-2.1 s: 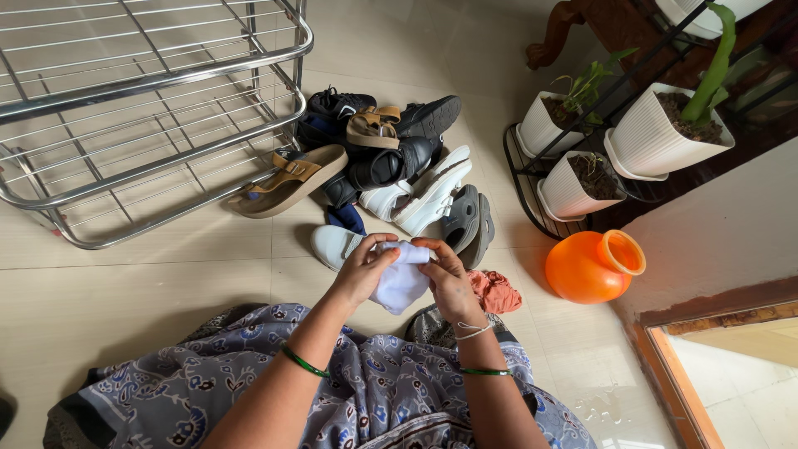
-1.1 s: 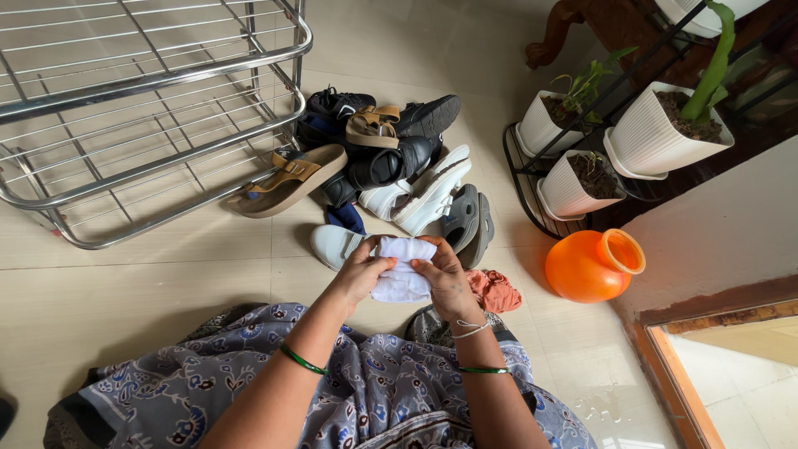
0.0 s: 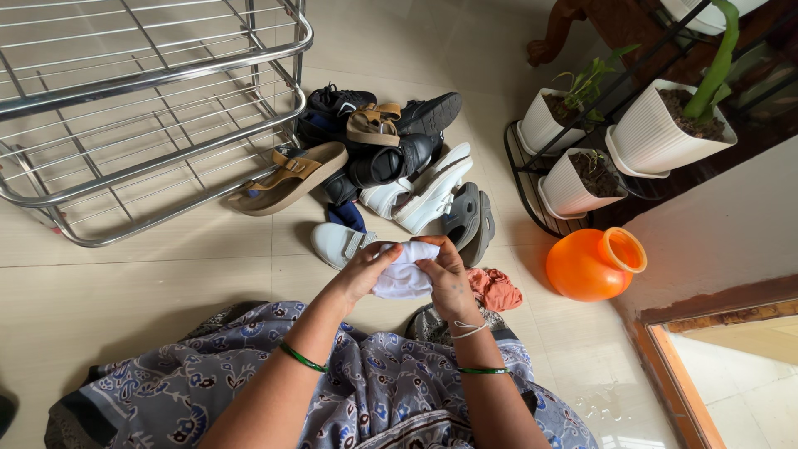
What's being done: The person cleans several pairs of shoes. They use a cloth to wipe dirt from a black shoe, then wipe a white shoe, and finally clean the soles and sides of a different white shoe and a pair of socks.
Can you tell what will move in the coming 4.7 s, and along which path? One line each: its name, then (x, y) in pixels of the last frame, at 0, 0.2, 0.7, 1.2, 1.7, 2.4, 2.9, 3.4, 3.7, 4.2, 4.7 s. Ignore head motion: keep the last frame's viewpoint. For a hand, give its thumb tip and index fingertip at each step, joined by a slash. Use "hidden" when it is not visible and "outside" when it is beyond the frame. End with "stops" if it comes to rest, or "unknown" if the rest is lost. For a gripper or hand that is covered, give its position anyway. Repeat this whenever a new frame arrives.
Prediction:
white sock: (404, 269) (404, 267) (405, 261) (410, 249) (407, 248) (400, 249) (404, 250) (400, 252) (393, 251) (395, 256) (394, 248)
left hand: (399, 248)/(401, 251) (399, 255)/(396, 249) (400, 271)/(396, 244) (396, 254)/(377, 236) (390, 240)/(378, 240) (387, 234)/(375, 220) (403, 259)/(394, 243) (394, 244)/(391, 245) (395, 263)/(388, 239) (396, 270)/(391, 244) (395, 249)/(391, 242)
right hand: (418, 260)/(419, 243) (421, 263)/(417, 243) (415, 258)/(413, 249) (416, 257)/(421, 243) (411, 264)/(413, 244) (412, 256)/(414, 242) (412, 261)/(417, 243) (402, 267)/(407, 247) (401, 269)/(405, 244) (398, 274)/(401, 249) (396, 264)/(396, 254)

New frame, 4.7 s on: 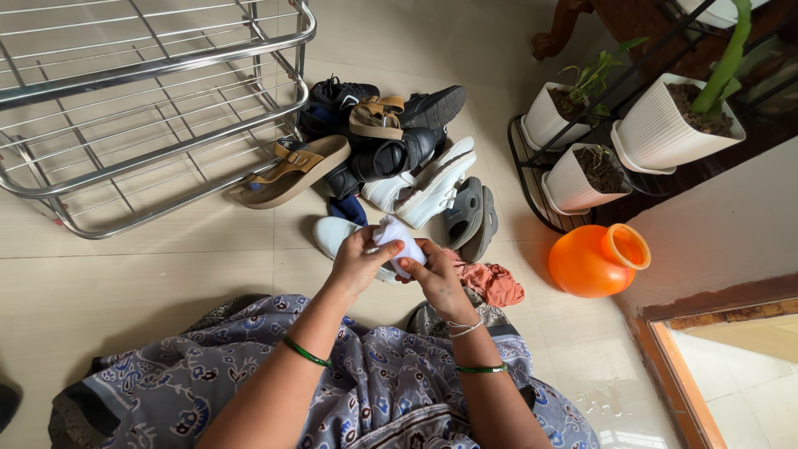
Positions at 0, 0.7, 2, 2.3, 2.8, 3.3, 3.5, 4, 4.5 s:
white sock: (398, 243) (387, 260) (379, 258) (403, 241) (395, 259) (391, 254) (388, 254) (386, 257) (389, 266)
white velcro shoe: (342, 239) (342, 239) (342, 239) (342, 239) (342, 239) (359, 230) (360, 231) (355, 241) (351, 250)
left hand: (399, 244)/(394, 237) (390, 228)/(376, 230) (369, 220)/(362, 221) (383, 240)/(367, 228) (375, 262)/(371, 233) (371, 252)/(374, 226) (374, 255)/(375, 227) (374, 256)/(371, 228) (374, 252)/(368, 229)
right hand: (400, 259)/(400, 249) (383, 273)/(383, 265) (375, 278)/(382, 247) (408, 257)/(413, 236) (406, 268)/(409, 252) (394, 270)/(398, 253) (390, 267)/(395, 255) (392, 271)/(391, 269) (404, 262)/(410, 259)

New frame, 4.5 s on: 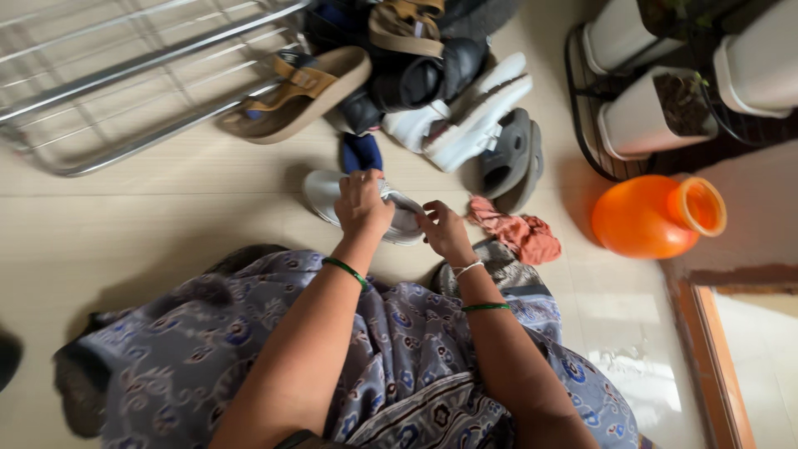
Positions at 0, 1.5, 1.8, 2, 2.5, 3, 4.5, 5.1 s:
white sock: (404, 221) (252, 218) stops
white velcro shoe: (364, 207) (214, 221) stops
white velcro shoe: (476, 125) (440, 141) (409, 170) (417, 180) (416, 164) (421, 149) (477, 176) (521, 174)
salmon-orange cloth: (522, 234) (522, 234) (522, 234) (522, 234) (522, 234) (481, 216) (495, 186) (483, 201)
white sock: hidden hidden hidden hidden (415, 195) (391, 215) (398, 257) (398, 257)
left hand: (386, 201)/(379, 175) (417, 195)/(387, 180) (385, 180)/(385, 180) (374, 184)/(384, 188) (372, 175)/(378, 178) (388, 173)/(363, 150) (417, 189)/(392, 160) (432, 190)/(408, 172)
right hand: (418, 214)/(425, 210) (440, 158)/(446, 163) (415, 196)/(411, 190) (399, 220)/(398, 200) (443, 219)/(430, 187) (480, 203)/(473, 180) (525, 176)/(525, 175) (444, 199)/(444, 197)

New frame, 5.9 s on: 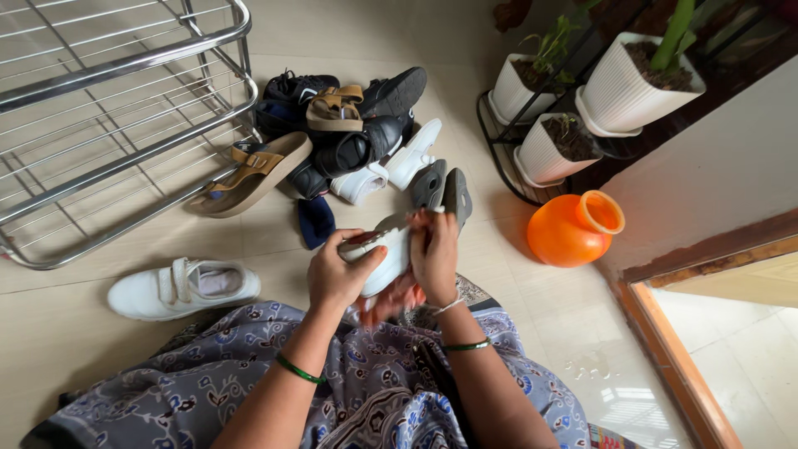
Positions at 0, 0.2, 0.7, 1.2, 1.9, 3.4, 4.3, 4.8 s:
white velcro shoe: (387, 252) (356, 255) (357, 258) (359, 259) (363, 254) (361, 246) (376, 259) (344, 263)
salmon-orange cloth: (397, 294) (376, 309) (373, 311) (373, 316) (375, 313) (382, 283) (382, 309) (394, 278)
left hand: (384, 251)/(358, 235) (373, 248)/(327, 234) (369, 247)/(328, 234) (353, 240)/(333, 231) (360, 242)/(337, 230) (358, 241)/(346, 229) (374, 262)/(366, 223) (329, 239)/(343, 226)
right hand: (418, 228)/(419, 217) (384, 255)/(389, 245) (383, 260)/(384, 246) (384, 265)/(385, 252) (386, 252)/(389, 242) (392, 244)/(392, 234) (394, 243)/(390, 233) (409, 251)/(404, 227)

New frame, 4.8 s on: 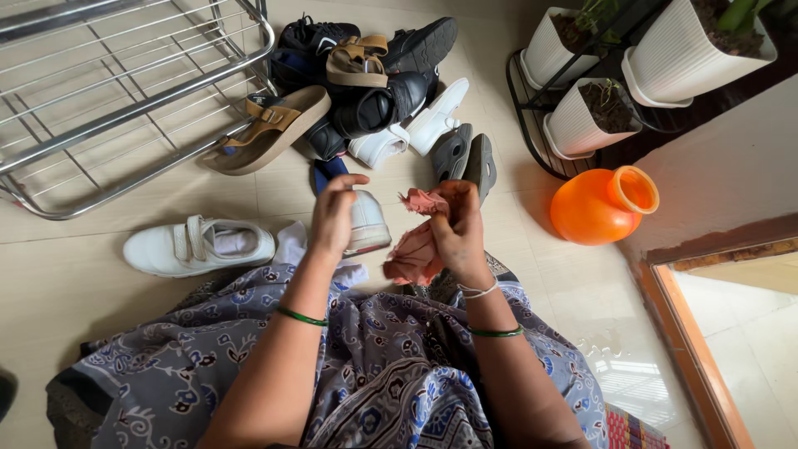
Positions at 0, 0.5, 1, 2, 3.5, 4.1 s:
salmon-orange cloth: (418, 243) (376, 246) (380, 215) (386, 252) (381, 265) (375, 230)
left hand: (350, 198)/(366, 186) (351, 192)/(363, 194) (356, 190)/(363, 201) (343, 182)/(349, 196) (368, 190)/(353, 208) (362, 191)/(348, 206)
right hand: (435, 216)/(432, 190) (388, 231)/(382, 214) (384, 224)/(376, 212) (401, 230)/(386, 213) (395, 228)/(390, 216) (391, 241)/(379, 223)

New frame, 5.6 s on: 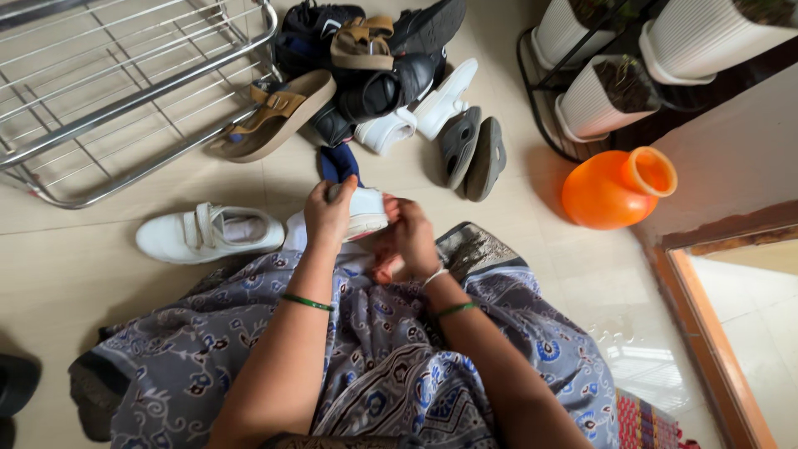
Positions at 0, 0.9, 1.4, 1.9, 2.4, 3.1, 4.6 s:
white velcro shoe: (363, 211) (349, 216) (353, 208) (351, 206) (366, 219) (378, 219) (340, 200)
salmon-orange cloth: (389, 246) (366, 216) (369, 217) (372, 215) (384, 244) (387, 237) (366, 209)
left hand: (356, 178)/(346, 194) (349, 174)/(343, 194) (346, 171)/(343, 189) (346, 170)/(342, 187) (363, 178)/(351, 190) (372, 184)/(375, 182) (354, 185)/(316, 158)
right hand: (402, 219)/(388, 207) (375, 228)/(360, 212) (375, 229)/(362, 209) (376, 230)/(363, 212) (396, 217)/(383, 213) (385, 206)/(390, 188) (346, 244)/(370, 194)

